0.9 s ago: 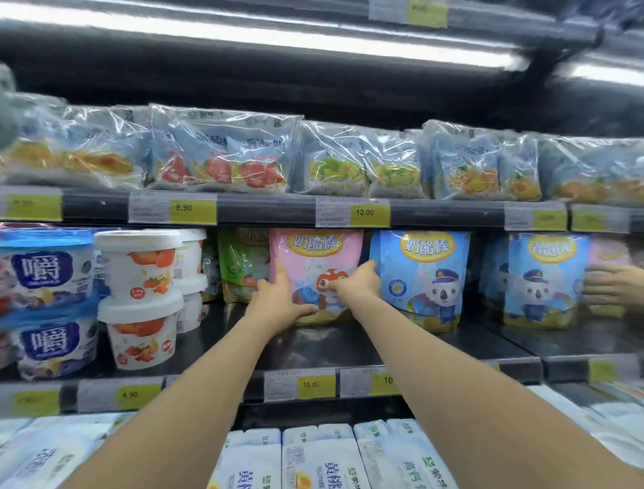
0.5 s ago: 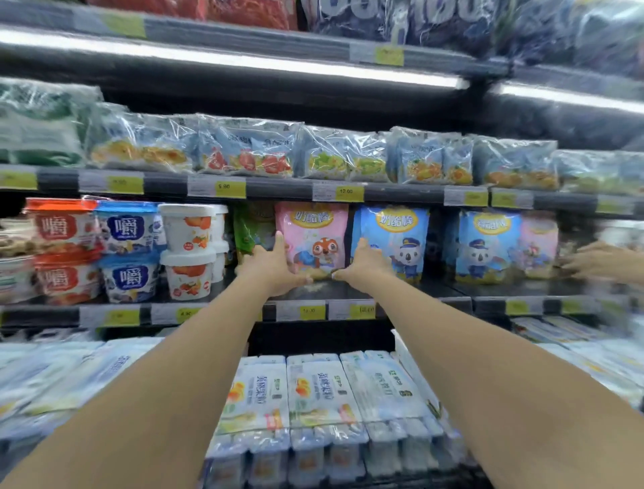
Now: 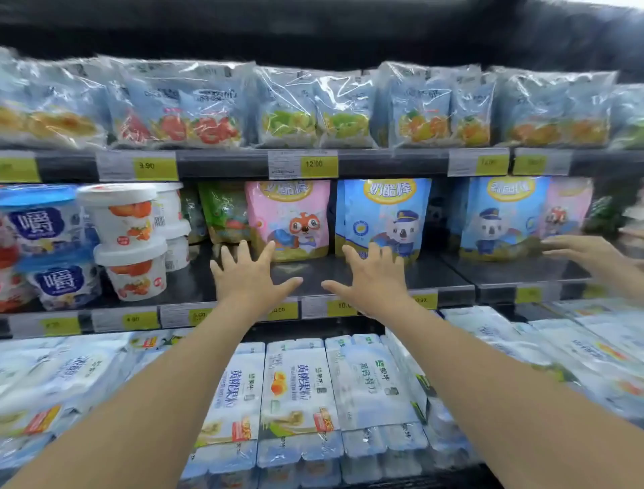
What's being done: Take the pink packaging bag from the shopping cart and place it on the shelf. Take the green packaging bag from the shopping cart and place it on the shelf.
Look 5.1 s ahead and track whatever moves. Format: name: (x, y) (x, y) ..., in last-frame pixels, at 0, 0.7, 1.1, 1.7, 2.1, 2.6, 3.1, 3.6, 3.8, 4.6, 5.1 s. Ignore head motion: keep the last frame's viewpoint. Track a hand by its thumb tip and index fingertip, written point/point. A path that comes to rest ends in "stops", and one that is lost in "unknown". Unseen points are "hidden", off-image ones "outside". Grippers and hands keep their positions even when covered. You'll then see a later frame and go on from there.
green koala cheese stick pouch: hidden hidden hidden hidden hidden hidden hidden hidden hidden (19, 368) (159, 331)
green koala cheese stick pouch: hidden outside outside outside outside hidden hidden hidden hidden (267, 287) (319, 295)
left hand: (302, 276)/(272, 237) (191, 235)/(133, 224) unknown
right hand: (324, 280)/(348, 246) (223, 244)/(258, 239) unknown

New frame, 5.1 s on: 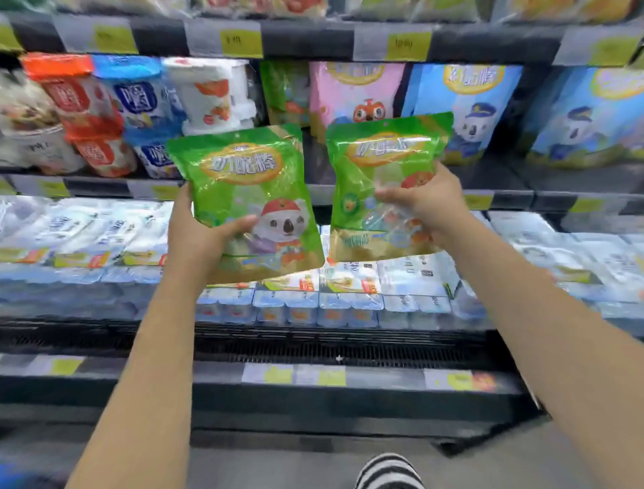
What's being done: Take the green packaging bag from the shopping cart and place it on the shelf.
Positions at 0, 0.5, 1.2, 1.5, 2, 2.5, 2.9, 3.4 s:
green koala cheese stick pouch: (250, 205) (232, 199) (212, 154) (202, 156) (210, 165) (233, 163) (295, 145) (306, 106)
green koala cheese stick pouch: (388, 188) (370, 178) (301, 102) (285, 93) (293, 94) (308, 100) (308, 100) hidden
left hand: (261, 217)/(211, 183) (241, 220)/(191, 180) (218, 167)/(172, 127) (213, 174)/(172, 138) (214, 185)/(181, 148) (232, 183)/(199, 140) (290, 143)/(246, 108) (311, 113)/(269, 66)
right hand: (372, 189)/(402, 167) (356, 176)/(394, 155) (285, 105)/(322, 83) (274, 102)/(296, 86) (302, 90)/(310, 65) (325, 87)/(345, 82) (309, 143)/(315, 141) (310, 127)/(328, 97)

